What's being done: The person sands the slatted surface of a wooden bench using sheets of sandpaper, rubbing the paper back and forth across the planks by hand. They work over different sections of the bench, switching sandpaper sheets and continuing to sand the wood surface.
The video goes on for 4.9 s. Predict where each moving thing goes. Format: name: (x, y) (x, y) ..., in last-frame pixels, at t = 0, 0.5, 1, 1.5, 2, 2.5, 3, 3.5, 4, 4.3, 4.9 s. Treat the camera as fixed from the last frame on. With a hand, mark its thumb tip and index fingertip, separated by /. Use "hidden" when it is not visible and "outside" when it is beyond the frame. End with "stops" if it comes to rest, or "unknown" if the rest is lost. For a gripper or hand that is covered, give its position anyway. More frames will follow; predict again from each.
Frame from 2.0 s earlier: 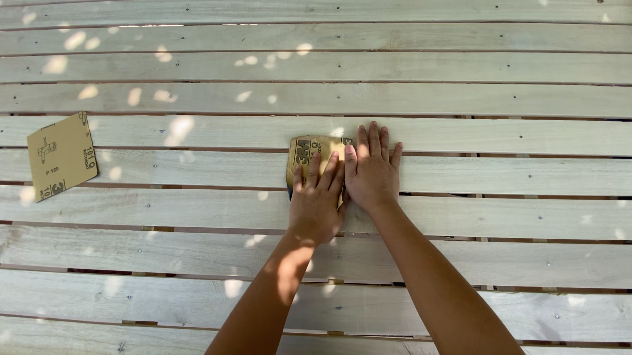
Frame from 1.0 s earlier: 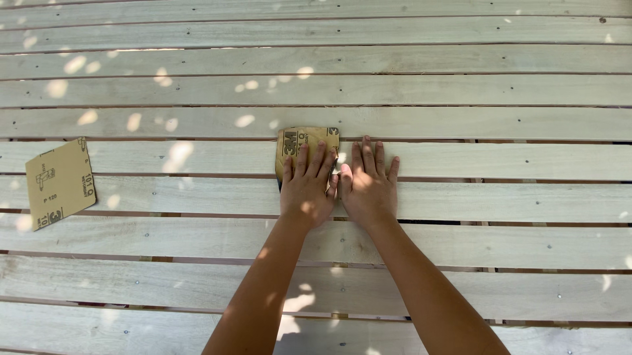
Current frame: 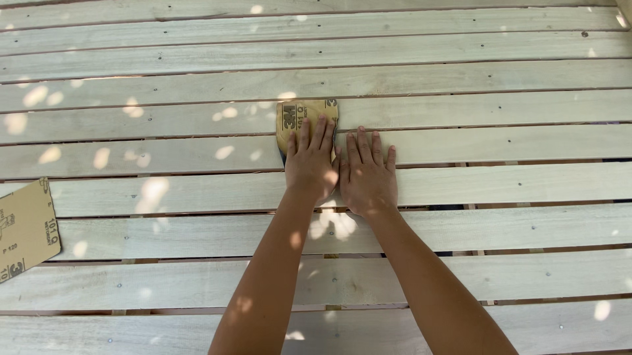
worn tan sandpaper sheet with dark underside: (306, 126) (300, 104) (304, 97) (302, 114) (300, 157) (307, 169) (311, 144) (311, 111) (310, 109) (312, 165) (307, 158)
left hand: (338, 148)/(329, 121) (334, 119)/(328, 91) (337, 110)/(334, 87) (333, 131)/(333, 106) (331, 181)/(324, 148) (333, 194)/(334, 160) (341, 167)/(337, 137) (344, 129)/(337, 102) (340, 122)/(341, 100) (339, 195)/(342, 161) (334, 183)/(335, 150)
right hand: (343, 160)/(352, 135) (343, 161)/(350, 133) (346, 161)/(357, 134) (345, 162)/(355, 136) (345, 164)/(356, 138) (347, 165)/(358, 138) stops

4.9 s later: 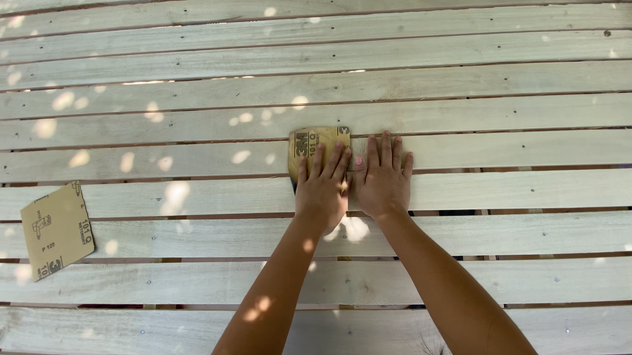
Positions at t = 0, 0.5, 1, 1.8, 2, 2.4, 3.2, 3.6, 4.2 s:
worn tan sandpaper sheet with dark underside: (320, 157) (310, 109) (303, 114) (295, 110) (296, 172) (288, 98) (316, 150) (298, 149) (324, 147)
left hand: (346, 182)/(347, 149) (345, 120)/(335, 93) (333, 129)/(329, 103) (328, 127)/(319, 100) (325, 196)/(319, 163) (317, 110)/(312, 88) (323, 175)/(324, 166) (303, 168)/(305, 162) (323, 174)/(329, 162)
right hand: (357, 158)/(373, 136) (356, 159)/(372, 136) (357, 160)/(373, 136) (358, 159)/(374, 136) (357, 157)/(374, 134) (360, 160)/(377, 135) (362, 150)/(377, 128) (361, 148)/(377, 127) (363, 145)/(379, 123)

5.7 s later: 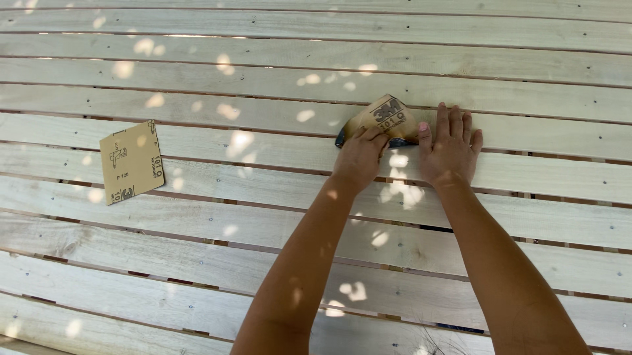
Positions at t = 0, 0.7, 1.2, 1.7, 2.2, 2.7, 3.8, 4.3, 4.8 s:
worn tan sandpaper sheet with dark underside: (379, 123) (298, 118) (321, 118) (354, 118) (334, 112) (360, 118) (342, 112) (349, 113) (282, 113)
left hand: (377, 144)/(378, 137) (302, 136)/(305, 131) (323, 136)/(327, 128) (349, 139)/(357, 130) (334, 140)/(342, 129) (350, 144)/(355, 136) (340, 145)/(348, 132) (354, 142)/(359, 134) (284, 139)/(290, 126)
right hand: (422, 124)/(443, 106) (418, 126)/(440, 104) (425, 122)/(450, 100) (429, 118)/(454, 97) (409, 134)/(436, 110) (399, 130)/(425, 108) (394, 129)/(423, 104) (396, 125)/(425, 103) (418, 120)/(446, 99)

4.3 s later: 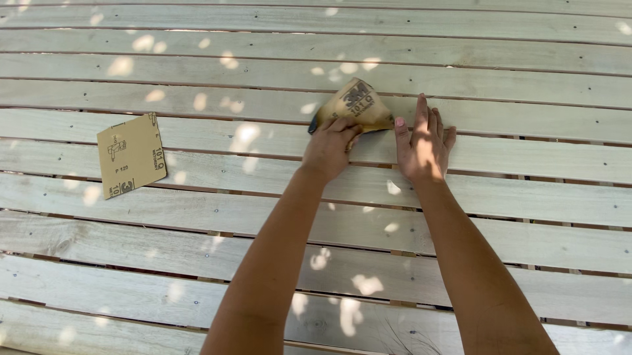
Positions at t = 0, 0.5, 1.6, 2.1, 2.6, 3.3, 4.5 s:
worn tan sandpaper sheet with dark underside: (351, 109) (284, 111) (354, 109) (367, 112) (374, 112) (330, 110) (319, 89)
left hand: (356, 138)/(360, 130) (286, 136)/(292, 124) (347, 139)/(357, 123) (373, 140)/(382, 127) (371, 138)/(378, 126) (337, 128)/(340, 119) (314, 107)/(318, 96)
right hand: (398, 120)/(424, 99) (419, 113)/(445, 94) (438, 108)/(458, 91) (439, 108)/(459, 92) (432, 108)/(455, 89) (433, 108)/(456, 91) (424, 123)/(447, 102)

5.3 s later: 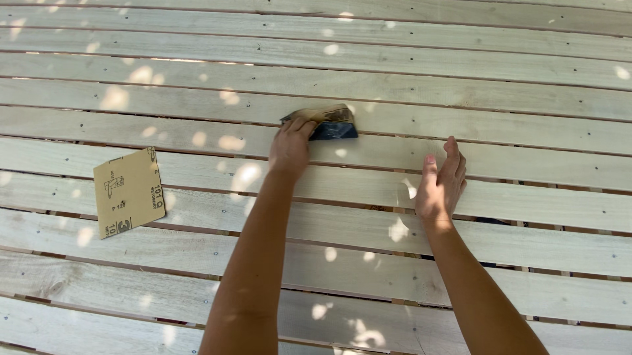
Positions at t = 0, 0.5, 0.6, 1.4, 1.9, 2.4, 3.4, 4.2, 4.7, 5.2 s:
worn tan sandpaper sheet with dark underside: (320, 122) (393, 127) (412, 128) (372, 123) (299, 117) (370, 121) (365, 129) (370, 160) (372, 103) (349, 149)
left hand: (302, 140)/(312, 122) (383, 148)/(393, 130) (405, 151)/(413, 134) (370, 145)/(376, 133) (288, 140)/(297, 122) (387, 156)/(381, 125) (404, 153)/(395, 117) (399, 195)/(400, 156) (411, 116)/(400, 90) (389, 168)/(383, 139)
right hand: (428, 158)/(452, 138) (425, 157)/(448, 138) (429, 155)/(454, 137) (424, 154)/(448, 137) (419, 151)/(444, 135) (404, 152)/(427, 135) (407, 155)/(430, 138) (419, 154)/(435, 137) (414, 155)/(430, 137) (407, 152)/(428, 134)

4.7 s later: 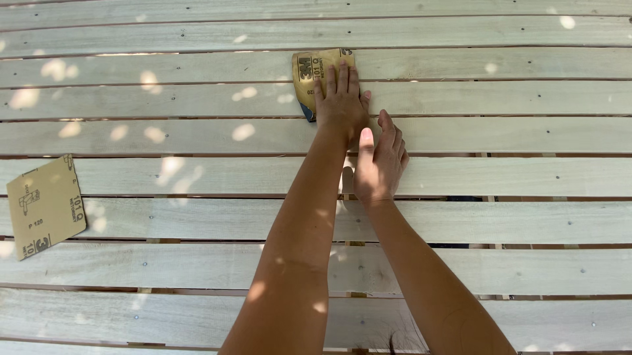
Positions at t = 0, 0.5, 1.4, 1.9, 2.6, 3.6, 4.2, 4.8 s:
worn tan sandpaper sheet with dark underside: (324, 82) (302, 132) (251, 114) (301, 129) (316, 119) (210, 127) (276, 124) (217, 131)
left hand: (365, 92)/(352, 66) (344, 149)/(337, 119) (284, 122)/(274, 102) (320, 153)/(318, 147) (337, 143)/(333, 140) (230, 137)/(229, 139) (292, 142)/(290, 141) (244, 146)/(241, 141)
right hand: (366, 132)/(384, 112) (359, 129)/(382, 109) (357, 119)/(378, 103) (356, 114)/(375, 99) (360, 113)/(380, 96) (356, 116)/(378, 98) (353, 115)/(377, 96) (360, 114)/(385, 93)

